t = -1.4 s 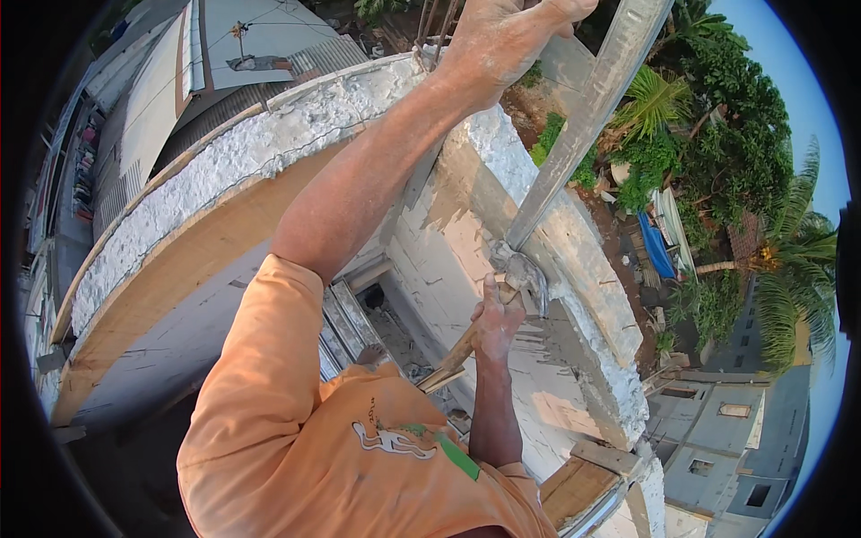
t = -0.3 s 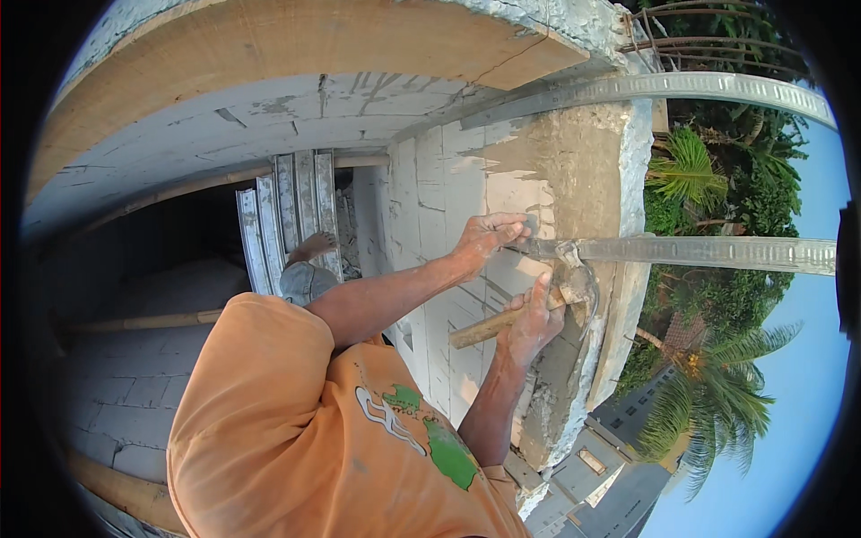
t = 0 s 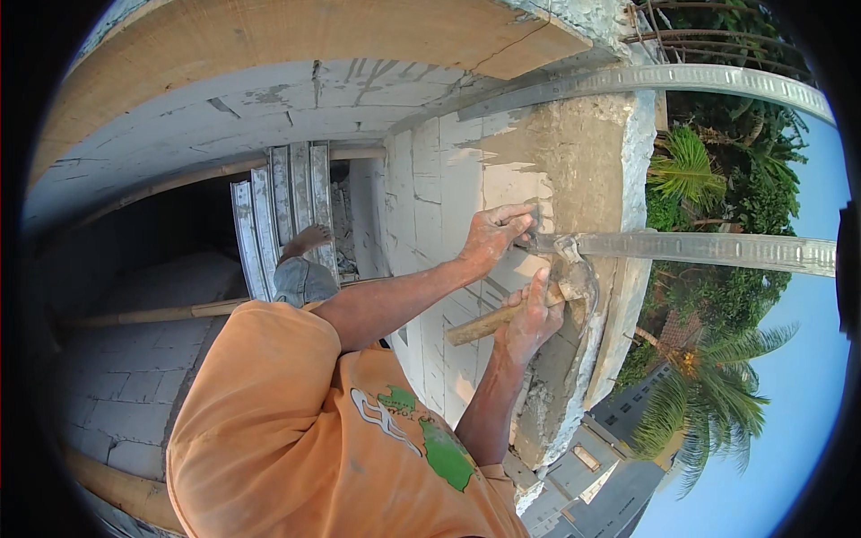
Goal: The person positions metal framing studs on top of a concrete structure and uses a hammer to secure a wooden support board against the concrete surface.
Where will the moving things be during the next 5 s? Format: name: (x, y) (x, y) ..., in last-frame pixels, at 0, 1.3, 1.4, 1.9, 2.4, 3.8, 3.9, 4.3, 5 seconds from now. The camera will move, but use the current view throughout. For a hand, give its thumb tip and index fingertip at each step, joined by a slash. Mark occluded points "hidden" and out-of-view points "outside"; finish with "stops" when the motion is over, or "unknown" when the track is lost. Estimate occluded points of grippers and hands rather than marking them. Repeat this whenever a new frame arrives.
left hand: (530, 220)/(531, 212) (520, 248)/(524, 238) (520, 246)/(522, 237) (528, 247)/(528, 241) stops
right hand: (547, 272)/(538, 281) (546, 272)/(541, 271) (546, 272)/(542, 270) (547, 272)/(545, 270) (547, 272)/(544, 270) (542, 272)/(540, 270) (542, 272)/(541, 270) (544, 272)/(543, 268) (529, 288)/(546, 283)

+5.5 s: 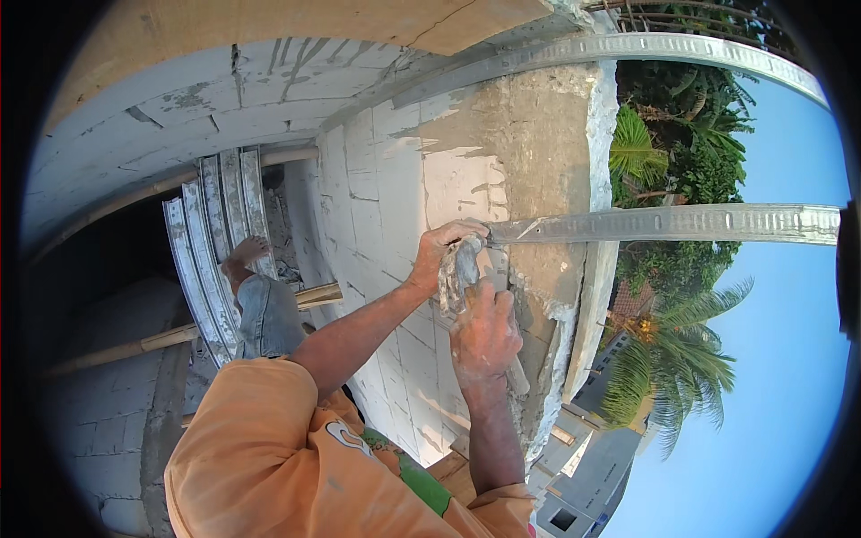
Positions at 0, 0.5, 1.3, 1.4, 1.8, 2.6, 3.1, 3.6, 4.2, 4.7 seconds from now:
claw hammer with wooden handle: (474, 289) (474, 281) (483, 275) (476, 287) (472, 289) (461, 281) (474, 276) (455, 289) (452, 272) (462, 269)
long galvanized metal stud: (679, 223) (690, 225) (694, 215) (693, 218) (696, 215) (682, 210) (682, 225) (676, 217) (675, 207) (686, 190)
left hand: (479, 247)/(484, 238) (482, 248)/(485, 236) (481, 248)/(486, 235) (480, 248)/(485, 236) (479, 245)/(485, 236) (476, 244)/(466, 204) (475, 238)/(465, 203) (471, 238)/(465, 204) (451, 214)/(461, 200) (448, 209)/(461, 202)
right hand: (464, 320)/(483, 287) (464, 315)/(483, 279) (465, 315)/(486, 294) (464, 320)/(488, 292) (463, 315)/(489, 287) (453, 309)/(478, 280) (460, 299)/(479, 285) (454, 297)/(475, 292) (447, 298)/(468, 290) (455, 297)/(470, 290)

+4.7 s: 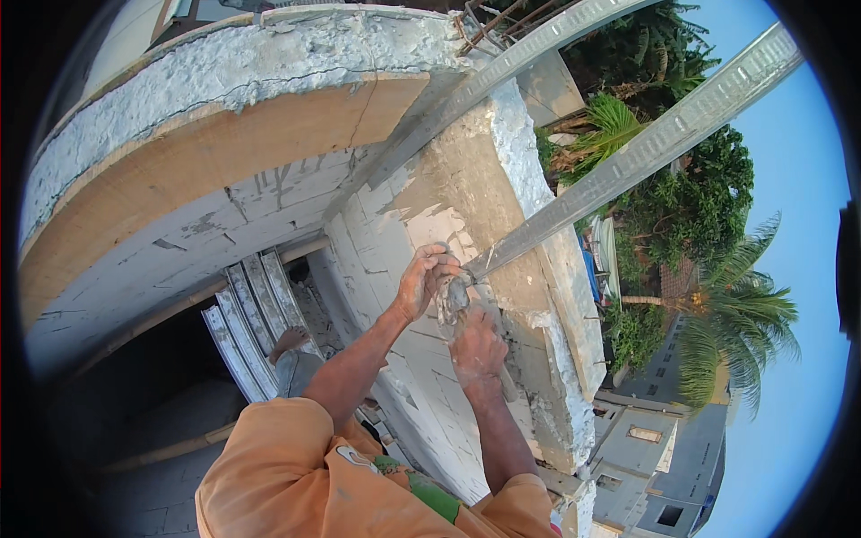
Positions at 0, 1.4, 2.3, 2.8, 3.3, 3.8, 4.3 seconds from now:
long galvanized metal stud: (646, 153) (749, 12) outside outside outside outside outside
right hand: (461, 329)/(471, 320) (396, 356)/(416, 334) unknown

